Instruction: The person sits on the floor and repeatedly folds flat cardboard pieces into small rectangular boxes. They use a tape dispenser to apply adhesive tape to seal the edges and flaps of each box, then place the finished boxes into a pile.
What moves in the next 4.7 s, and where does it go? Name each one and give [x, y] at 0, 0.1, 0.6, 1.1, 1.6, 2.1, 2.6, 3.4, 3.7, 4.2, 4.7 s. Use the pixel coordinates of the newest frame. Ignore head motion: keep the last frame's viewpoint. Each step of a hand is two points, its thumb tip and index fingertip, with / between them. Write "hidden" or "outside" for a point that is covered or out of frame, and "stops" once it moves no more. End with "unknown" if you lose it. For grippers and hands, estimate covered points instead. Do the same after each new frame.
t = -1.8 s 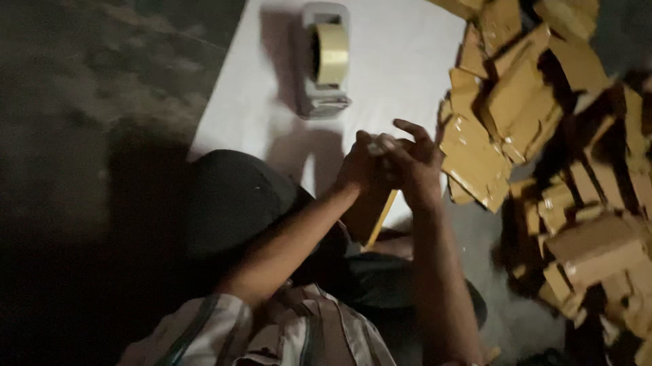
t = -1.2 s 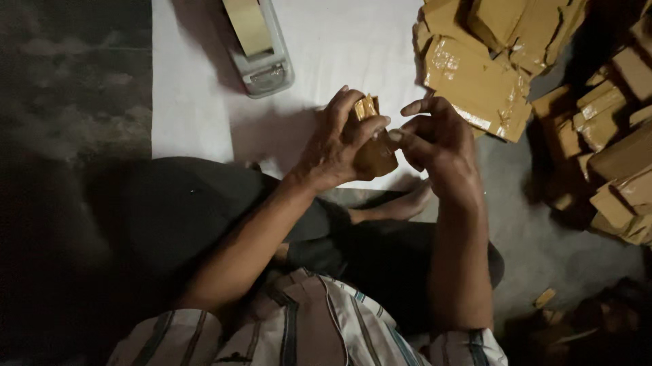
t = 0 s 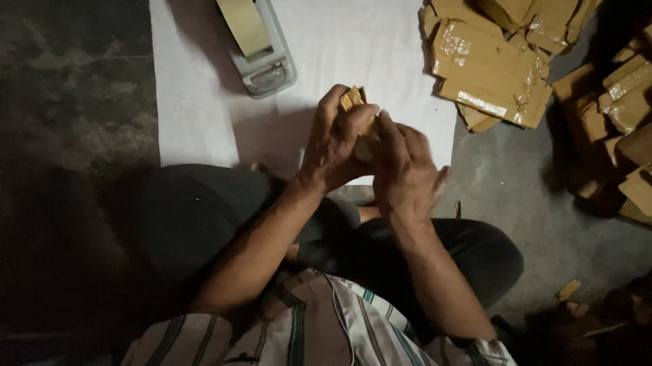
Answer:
brown cardboard box with pen mark: [361, 124] [360, 126] [363, 124] [366, 119] [376, 105] [382, 102] [389, 99] [402, 99] [405, 91] [393, 114] [407, 119]
left hand: [391, 155]/[369, 107] [391, 148]/[370, 104] [395, 155]/[376, 103] [392, 149]/[376, 93] [372, 140]/[338, 57] [323, 64]/[318, 42] [328, 76]/[324, 57] [349, 91]/[339, 49] [292, 57]/[333, 20] [344, 68]/[325, 14] [350, 81]/[348, 77]
right hand: [380, 146]/[386, 119] [375, 139]/[383, 114] [375, 128]/[380, 110] [384, 130]/[373, 128] [426, 109]/[411, 99] [436, 104]/[473, 63] [464, 102]/[476, 62] [524, 81]/[470, 68] [488, 114]/[479, 72] [459, 113]/[504, 47] [335, 128]/[362, 77]

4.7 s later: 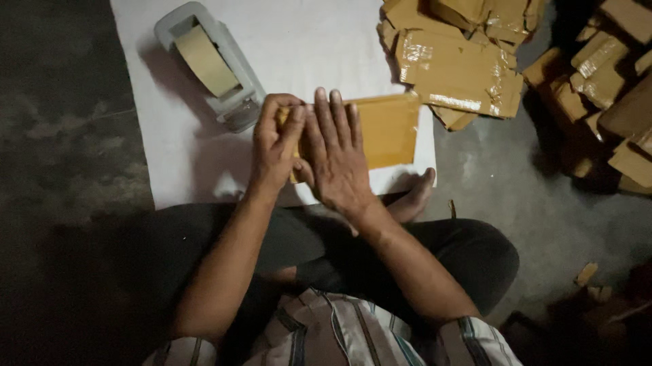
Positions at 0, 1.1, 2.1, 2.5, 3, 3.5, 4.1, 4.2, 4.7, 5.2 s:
brown cardboard box with pen mark: [365, 133] [360, 114] [335, 126] [351, 128] [361, 116] [373, 30] hidden hidden hidden hidden
left hand: [302, 109]/[302, 105] [326, 166]/[275, 83] [291, 123]/[283, 81] [329, 123]/[308, 82] [286, 99]/[282, 65] [366, 191]/[360, 170] [360, 176]/[352, 153] [357, 175]/[351, 149] [333, 167]/[339, 144] [351, 163]/[342, 144]
right hand: [302, 152]/[316, 103] [419, 115]/[435, 61] [400, 100]/[400, 95] [357, 117]/[394, 70] [421, 104]/[418, 90] [444, 44]/[428, 41] [371, 94]/[359, 74] [405, 144]/[399, 128] [399, 149]/[402, 140] outside

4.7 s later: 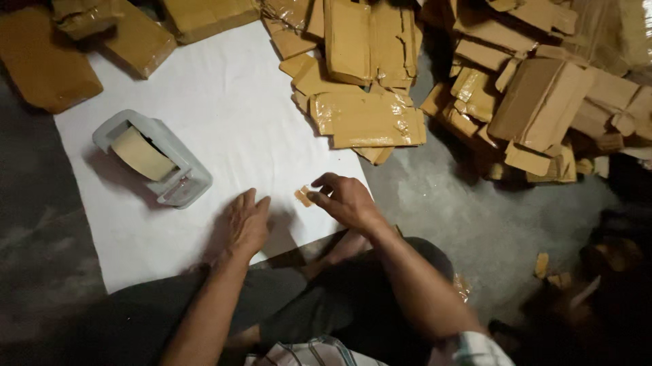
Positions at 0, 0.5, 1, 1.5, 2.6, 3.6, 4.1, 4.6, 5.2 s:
brown cardboard box with torn flaps: [348, 42] [348, 42] [345, 39] [273, 146] [242, 202] [278, 200] [265, 203] [240, 200] [235, 203]
left hand: [266, 220]/[268, 197] [279, 214]/[268, 198] [268, 184]/[262, 170] [261, 182]/[260, 158] [286, 223]/[243, 160] [302, 239]/[266, 169] [299, 241]/[273, 168] [281, 229]/[268, 167] [280, 228]/[264, 165]
right hand: [310, 194]/[315, 184] [338, 52]/[370, 33] [389, 54]/[384, 61] [332, 165]/[326, 160] [295, 179]/[297, 173] [292, 176]/[291, 185] [303, 185]/[311, 175] [307, 192]/[303, 190] [291, 222]/[291, 214]

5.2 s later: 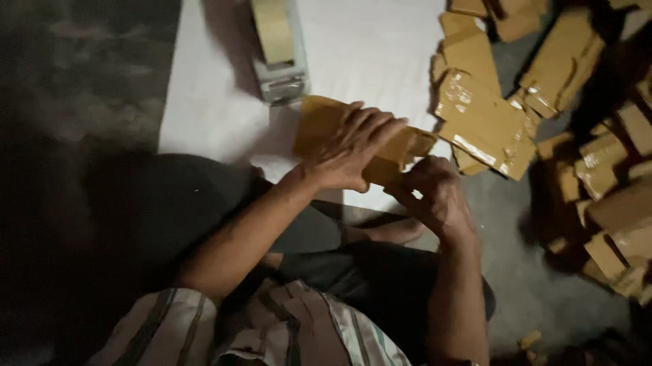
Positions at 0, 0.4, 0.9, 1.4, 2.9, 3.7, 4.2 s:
brown cardboard box with torn flaps: [362, 142] [379, 159] [397, 152] [361, 152] [366, 191] [374, 154] [363, 150]
left hand: [361, 186]/[399, 120] [406, 205]/[432, 159] [366, 131]/[342, 72] [332, 77]/[336, 56] [381, 171]/[383, 94] [342, 106]/[347, 125] [341, 104]/[336, 125]
right hand: [390, 190]/[396, 182] [413, 199]/[398, 170] [394, 238]/[385, 202] [388, 220]/[383, 204] [386, 203]/[394, 194] [378, 218]/[386, 186] [374, 181]/[381, 168]

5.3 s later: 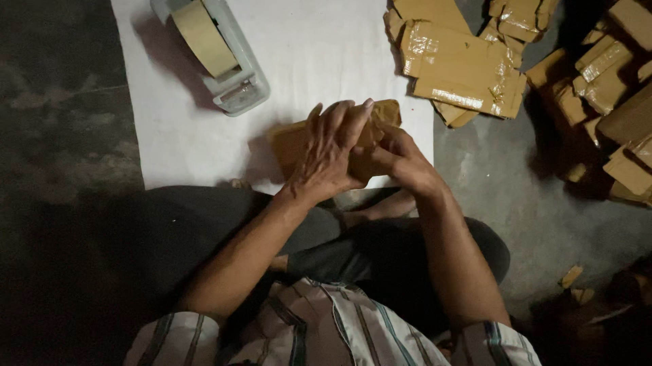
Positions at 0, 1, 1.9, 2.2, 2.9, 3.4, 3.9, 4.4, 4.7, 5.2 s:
left hand: [366, 183]/[366, 105] [359, 181]/[372, 107] [369, 185]/[373, 104] [370, 184]/[371, 106] [370, 160]/[351, 92] [362, 174]/[358, 94] [373, 168]/[360, 108] [369, 174]/[369, 104] [370, 171]/[373, 106] [368, 161]/[363, 100]
right hand: [368, 151]/[361, 122] [390, 128]/[392, 104] [385, 120]/[394, 104] [387, 125]/[382, 111] [380, 131]/[377, 120] [370, 125]/[365, 102] [366, 120]/[363, 100] [398, 116]/[368, 96] [400, 111]/[380, 88] [373, 124]/[367, 98]

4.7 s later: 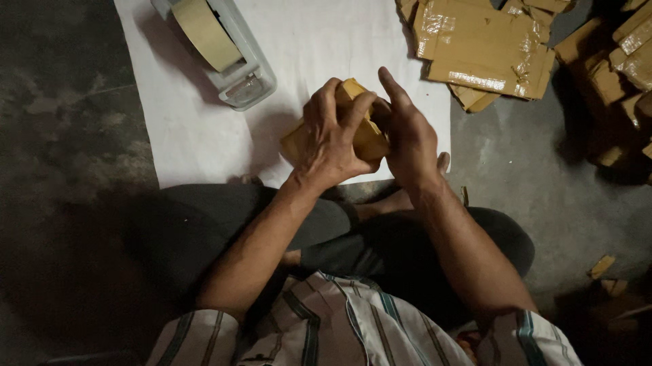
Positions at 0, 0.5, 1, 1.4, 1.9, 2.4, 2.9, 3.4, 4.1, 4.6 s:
brown cardboard box with torn flaps: [338, 128] [339, 125] [334, 129] [327, 142] [321, 160] [314, 156] [301, 148] [281, 129] [289, 130] [279, 139]
left hand: [374, 163]/[374, 95] [371, 153]/[363, 89] [369, 159]/[365, 94] [375, 165]/[373, 112] [362, 179]/[363, 163] [361, 188]/[368, 166] [360, 177]/[373, 119] [346, 111]/[328, 65] [340, 94]/[318, 75] [294, 88]/[314, 80]
right hand: [402, 100]/[381, 76] [374, 114]/[368, 87] [370, 111]/[361, 92] [376, 112]/[389, 84] [408, 91]/[416, 68] [367, 98]/[365, 97] [260, 61]/[269, 47] [245, 39]/[262, 47] [258, 74]/[268, 82] [266, 88]/[278, 86]

